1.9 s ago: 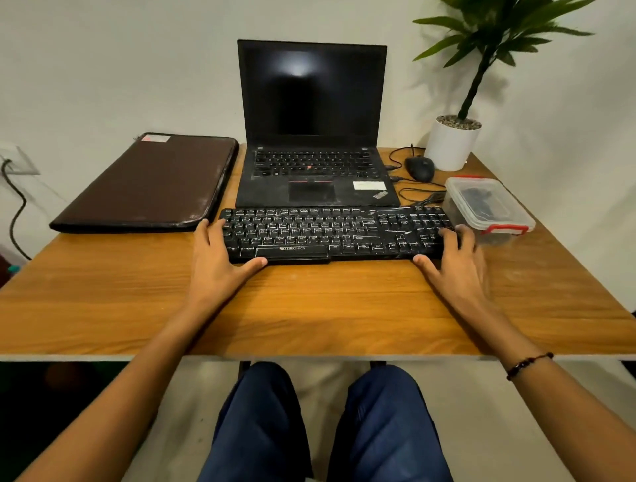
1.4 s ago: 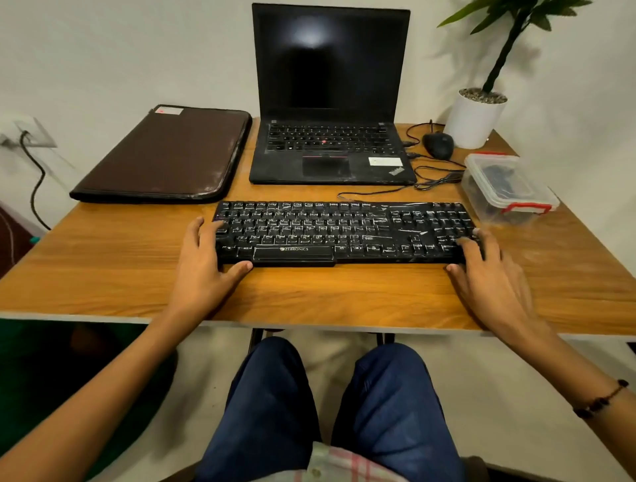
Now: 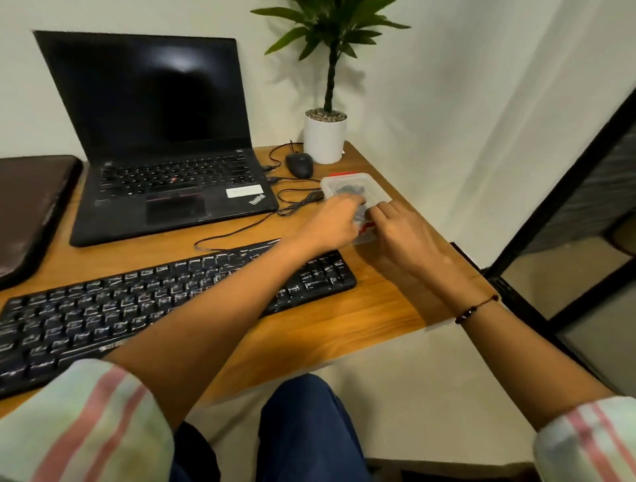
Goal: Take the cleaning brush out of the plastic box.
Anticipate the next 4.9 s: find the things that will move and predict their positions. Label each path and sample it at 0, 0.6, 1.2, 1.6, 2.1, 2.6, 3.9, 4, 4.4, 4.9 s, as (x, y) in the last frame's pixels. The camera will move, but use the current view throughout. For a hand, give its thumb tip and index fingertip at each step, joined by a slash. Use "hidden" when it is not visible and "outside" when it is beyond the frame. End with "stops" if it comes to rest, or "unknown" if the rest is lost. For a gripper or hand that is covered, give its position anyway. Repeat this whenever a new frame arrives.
clear plastic box with red latches: (358, 209) (374, 231) (371, 236) (374, 237) (372, 239) (378, 235) (374, 238) (373, 237) (374, 238) (373, 225)
clear plastic lid: (358, 196) (377, 219) (372, 224) (375, 223) (370, 226) (411, 199) (421, 236) stops
black cleaning brush: hidden hidden hidden hidden hidden (367, 225) (367, 225) (367, 225) (364, 226) (203, 245)
left hand: (353, 220)/(364, 196) (386, 243)/(375, 248) (386, 245)/(376, 237) (387, 243)/(380, 231) (381, 248)/(372, 249) (369, 252)/(375, 228) (362, 266)/(375, 252) (361, 261)/(372, 246) (340, 253)/(350, 237) (201, 235)/(201, 206)
right hand: (381, 241)/(378, 226) (393, 256)/(395, 250) (351, 181)/(357, 196) (347, 182)/(362, 192) (327, 212)/(364, 191) (399, 165)/(393, 184) (411, 188)/(405, 189) (375, 201)/(376, 204) (349, 229)/(361, 217) (215, 239)/(210, 222)

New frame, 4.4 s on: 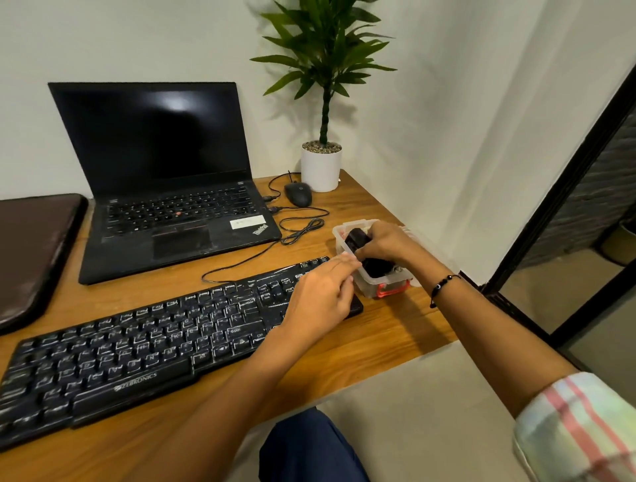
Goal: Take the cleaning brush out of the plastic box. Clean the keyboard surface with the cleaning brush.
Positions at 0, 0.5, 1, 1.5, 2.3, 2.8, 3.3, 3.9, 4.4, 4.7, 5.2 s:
clear plastic box with red latches: (376, 261) (369, 245) stops
black cleaning brush: (368, 252) (223, 281) (139, 378) (114, 396) outside outside outside outside outside stops
left hand: (347, 280)/(356, 264) (217, 270)/(215, 241) (170, 332)/(178, 324) (141, 346)/(160, 317) outside/(29, 335) (36, 447)/outside (44, 440)/outside (50, 432)/outside (48, 434)/outside (35, 442)/outside (35, 443)/outside
right hand: (352, 255)/(363, 243) (229, 272)/(223, 255) (166, 356)/(159, 330) (150, 356)/(151, 349) (5, 325)/(60, 264) outside/(18, 263) outside/(7, 275) outside outside outside outside

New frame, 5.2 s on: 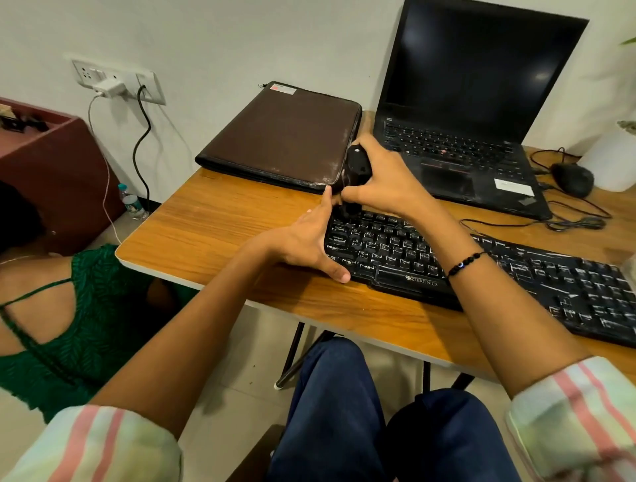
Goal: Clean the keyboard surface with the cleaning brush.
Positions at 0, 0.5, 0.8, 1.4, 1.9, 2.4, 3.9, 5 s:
black cleaning brush: (355, 177) (363, 172) (361, 173) (356, 175) (354, 180) (351, 186) (357, 189) (356, 190)
left hand: (353, 282)/(329, 184) (353, 281)/(330, 186) (352, 280)/(330, 186) (355, 280)/(333, 186) (354, 279)/(335, 186) (351, 278)/(330, 185) (350, 276)/(329, 182) (342, 272)/(321, 180)
right hand: (339, 192)/(346, 155) (346, 181)/(361, 148) (346, 180)/(363, 157) (336, 186)/(353, 154) (333, 186)/(355, 159) (333, 195)/(345, 165) (345, 203)/(348, 171) (340, 202)/(346, 170)

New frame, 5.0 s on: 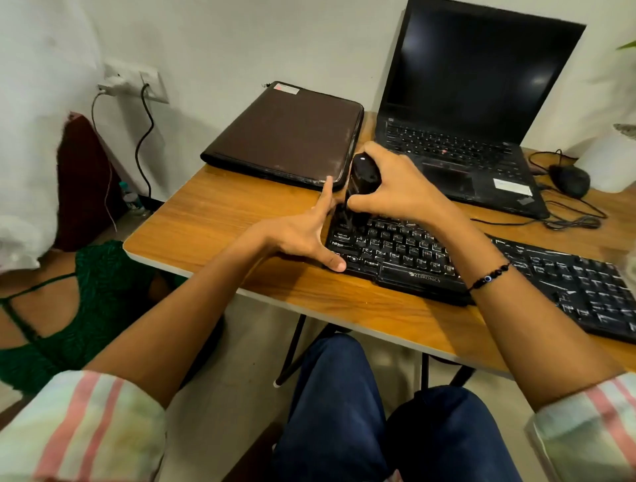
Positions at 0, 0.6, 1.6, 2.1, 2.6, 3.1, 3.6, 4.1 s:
black cleaning brush: (361, 187) (351, 189) (360, 204) (356, 195) (340, 206) (356, 206) (351, 201) (348, 209)
left hand: (346, 268)/(326, 178) (349, 270)/(331, 177) (352, 269)/(331, 176) (351, 268)/(332, 181) (343, 267)/(345, 226) (351, 267)/(334, 183) (347, 270)/(340, 193) (350, 269)/(347, 197)
right hand: (345, 199)/(350, 167) (355, 205)/(338, 182) (363, 218)/(346, 194) (358, 213)/(341, 189) (351, 218)/(324, 201) (365, 218)/(341, 199) (358, 217)/(337, 195) (349, 222)/(335, 194)

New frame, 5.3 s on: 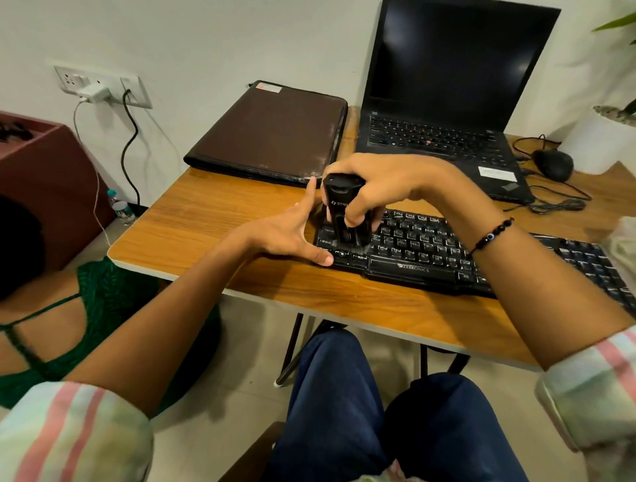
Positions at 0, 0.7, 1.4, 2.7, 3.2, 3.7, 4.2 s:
black cleaning brush: (347, 209) (338, 213) (337, 221) (344, 196) (355, 210) (359, 170) (359, 175)
left hand: (339, 263)/(324, 186) (338, 265)/(327, 192) (325, 269)/(326, 200) (326, 270)/(321, 184) (324, 268)/(320, 180) (331, 268)/(325, 180) (353, 274)/(350, 184)
right hand: (351, 221)/(329, 203) (339, 227)/(325, 205) (335, 236)/(323, 209) (321, 196)/(341, 174) (335, 207)/(351, 191) (342, 161)/(364, 151) (342, 170)/(361, 159)

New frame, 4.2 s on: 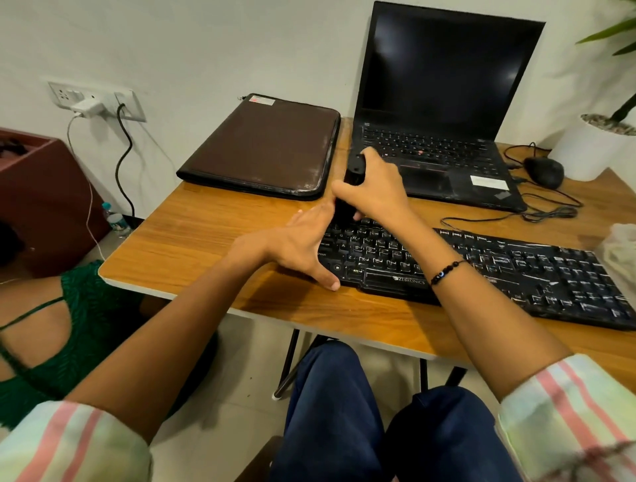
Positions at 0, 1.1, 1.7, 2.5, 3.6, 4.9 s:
black cleaning brush: (351, 188) (357, 202) (369, 236) (378, 234) (371, 189) (370, 198)
left hand: (346, 287)/(342, 196) (342, 287)/(335, 194) (344, 288)/(334, 195) (341, 285)/(334, 196) (357, 290)/(348, 193) (360, 290)/(340, 194)
right hand: (334, 183)/(353, 172) (337, 201)/(352, 187) (350, 230)/(358, 216) (357, 229)/(369, 212) (357, 181)/(373, 173) (374, 212)/(355, 195)

